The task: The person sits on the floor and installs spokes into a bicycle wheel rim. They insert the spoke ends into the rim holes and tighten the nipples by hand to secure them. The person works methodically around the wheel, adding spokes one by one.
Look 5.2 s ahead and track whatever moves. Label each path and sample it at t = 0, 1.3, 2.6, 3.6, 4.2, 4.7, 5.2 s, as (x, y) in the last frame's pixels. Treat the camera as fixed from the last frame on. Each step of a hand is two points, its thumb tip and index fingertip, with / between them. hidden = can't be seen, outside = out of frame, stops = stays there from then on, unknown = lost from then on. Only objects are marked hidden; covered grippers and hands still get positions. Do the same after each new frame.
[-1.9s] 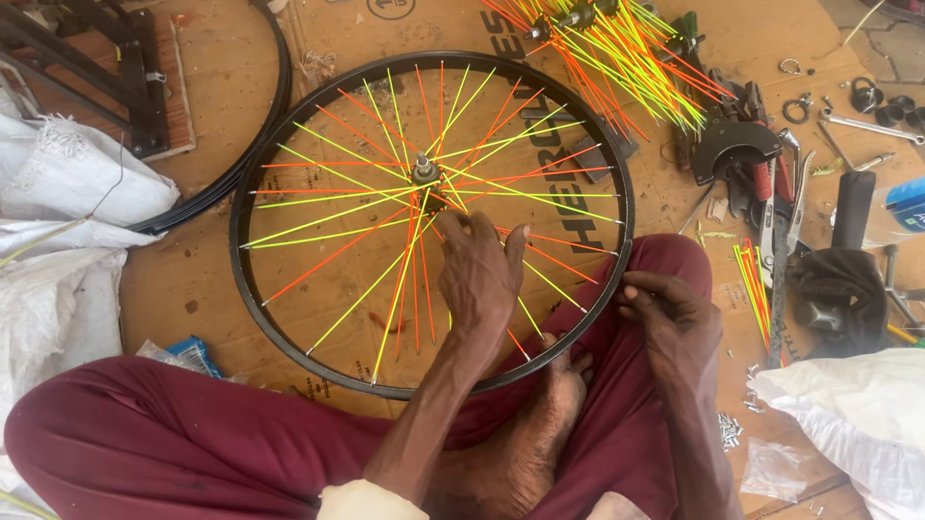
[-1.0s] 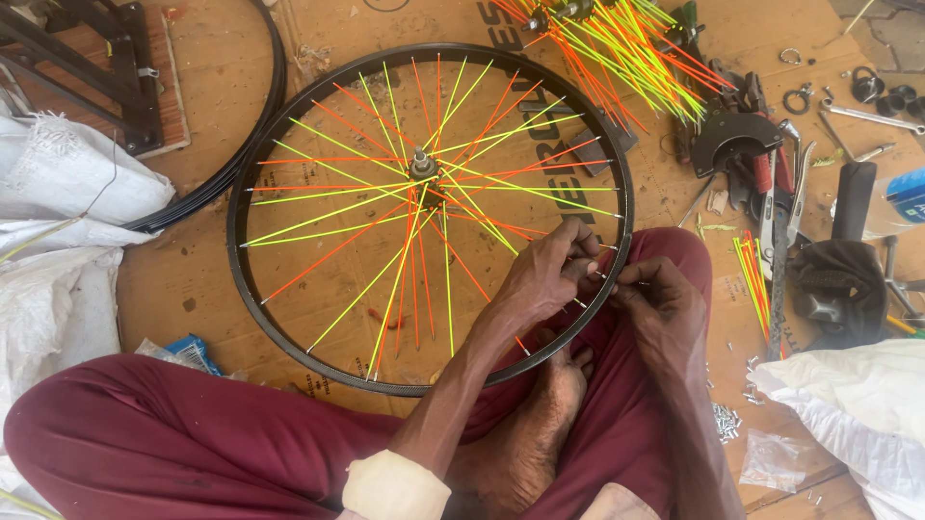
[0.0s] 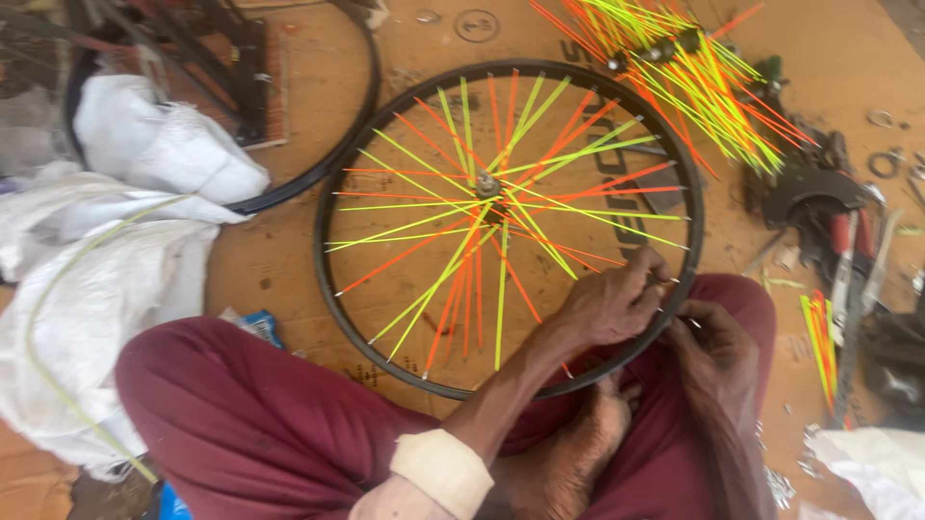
bicycle wheel with neon spokes: (507, 227) (510, 231) (547, 219) (550, 214) (537, 213) stops
left hand: (663, 292)/(656, 267) (668, 300)/(645, 309) (381, 112)/(366, 121) (391, 121)/(392, 126) (389, 117)/(385, 113) (424, 97)/(431, 85) (428, 89)/(430, 83)
right hand: (670, 322)/(671, 310) (669, 325)/(671, 311) (699, 285)/(703, 283) (705, 277)/(710, 276) (689, 273)/(698, 270) (682, 264)/(691, 261) (683, 259)/(692, 260)

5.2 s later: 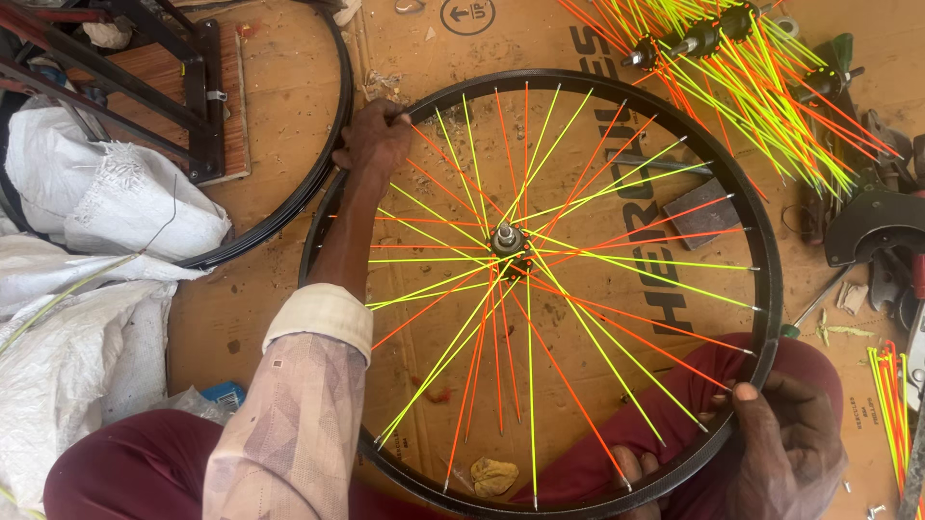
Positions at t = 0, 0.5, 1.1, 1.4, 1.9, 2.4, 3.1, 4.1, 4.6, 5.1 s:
bicycle wheel with neon spokes: (541, 289) (534, 278) (535, 277) (520, 285) (518, 344) (513, 343) (509, 341) (505, 335) (505, 344) (508, 349)
left hand: (402, 122)/(405, 113) (461, 77)/(455, 92) (461, 90)/(460, 88) (501, 117)/(501, 107) (672, 491)/(669, 466) (681, 499)/(690, 487) (673, 494)/(687, 486) (680, 493)/(691, 454) (666, 504)/(703, 444) (670, 516)/(713, 455)
right hand: (744, 391)/(755, 384) (739, 377)/(750, 367) (744, 376)/(757, 363) (765, 401)/(747, 371) outside/(784, 502) outside/(737, 514) outside outside outside outside

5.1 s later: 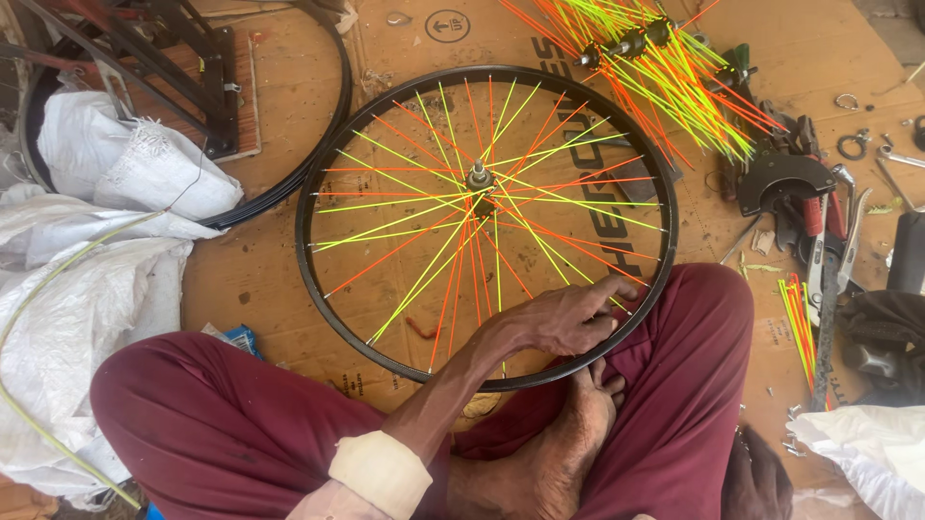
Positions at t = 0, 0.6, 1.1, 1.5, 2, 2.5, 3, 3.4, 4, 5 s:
handful of silver spoke nipples: hidden (750, 463) (737, 386) (630, 370) (628, 385) (644, 374) (660, 364) (672, 355) (672, 337) (647, 337)
left hand: (604, 327)/(634, 288) (524, 256)/(529, 231) (421, 223)/(422, 211) (465, 263)/(447, 230) (469, 232)/(452, 219) (478, 218)/(487, 222) (462, 242)/(440, 234) (530, 247)/(523, 264) (590, 301)/(590, 292) (610, 312)/(619, 285)
right hand: (717, 454)/(733, 433) (780, 441)/(782, 427) (769, 362)/(745, 360) (640, 328)/(618, 343) (630, 338)/(613, 359) (642, 304)/(634, 318) (675, 316)/(670, 296) (666, 312)/(668, 314) (640, 323)/(639, 312) (618, 327)/(625, 315)

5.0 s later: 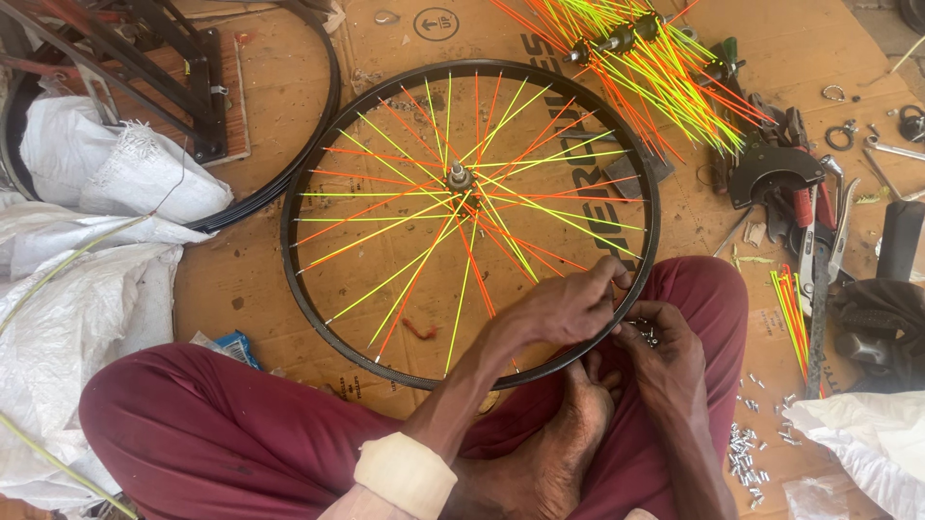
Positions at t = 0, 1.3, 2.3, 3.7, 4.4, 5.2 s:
handful of silver spoke nipples: (645, 332) (651, 333) (698, 342) (661, 333) (658, 332) hidden
left hand: (607, 308)/(616, 281) (613, 310)/(627, 274) (639, 302)/(629, 293) (614, 300)/(622, 291) (618, 308)/(625, 283) (620, 307)/(632, 275)
right hand: (616, 322)/(622, 311) (623, 324)/(630, 315) (672, 322)/(666, 310) (630, 323)/(639, 315) (629, 322)/(640, 316) (640, 378)/(654, 374)

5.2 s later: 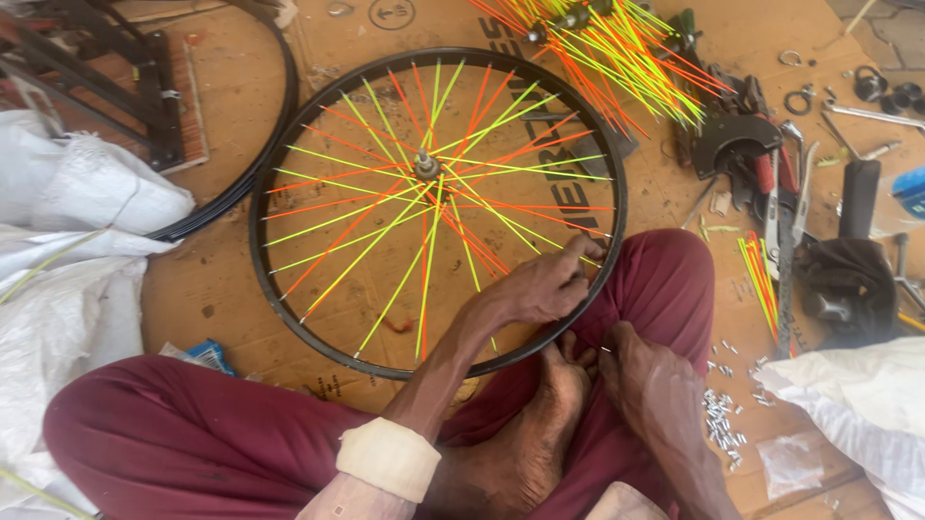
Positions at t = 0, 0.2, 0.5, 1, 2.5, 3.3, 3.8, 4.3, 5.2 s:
bicycle wheel with neon spokes: (437, 211) (434, 212) (433, 214) (439, 212) (422, 234) stops
handful of silver spoke nipples: hidden hidden hidden (612, 344) hidden hidden (634, 305) stops
left hand: (579, 284)/(590, 250) (574, 283)/(589, 246) (580, 281)/(588, 244) (507, 255)/(492, 203) (431, 254)/(405, 248) (506, 226)/(480, 222) (584, 283)/(589, 271) (581, 289)/(578, 282) (590, 277)/(589, 240)
right hand: (601, 352)/(616, 346) (602, 351)/(614, 347) (626, 330)/(621, 334) (613, 315)/(607, 312) (620, 282)/(615, 278) (621, 294)/(613, 281) (602, 300)/(604, 290) stops

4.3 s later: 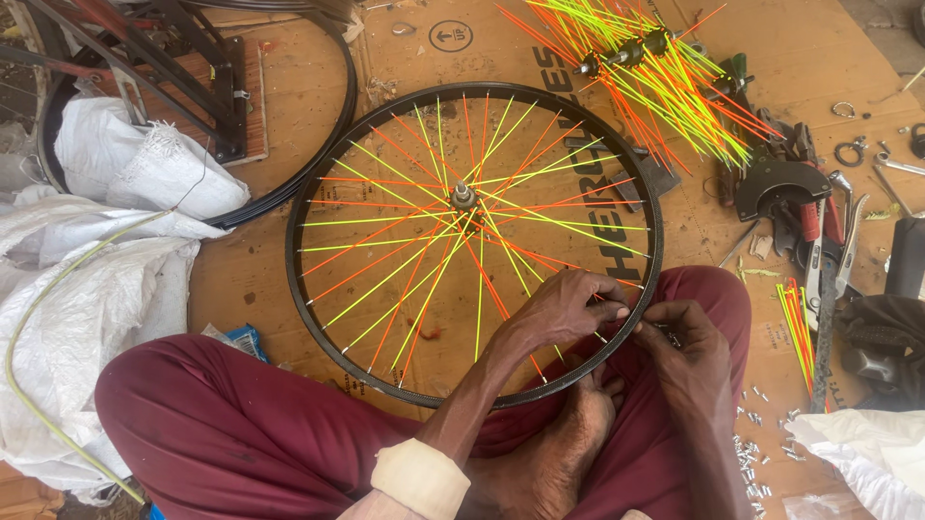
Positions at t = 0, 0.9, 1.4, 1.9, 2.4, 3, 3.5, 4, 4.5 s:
handful of silver spoke nipples: (671, 338) (672, 337) (678, 343) (685, 366) (679, 357) (672, 347) stops
left hand: (620, 315)/(617, 307) (631, 304)/(632, 268) (634, 301)/(637, 276) (630, 363)/(621, 321) (622, 299)/(631, 288) (616, 308)/(624, 297) (621, 314)/(629, 293) (626, 310)/(631, 285) (625, 313)/(635, 275)
right hand: (639, 324)/(646, 316) (641, 322)/(647, 316) (648, 326)/(652, 322) (695, 325)/(682, 325) (656, 331)/(655, 317) (640, 335)/(644, 329) (637, 331)/(646, 325) stops

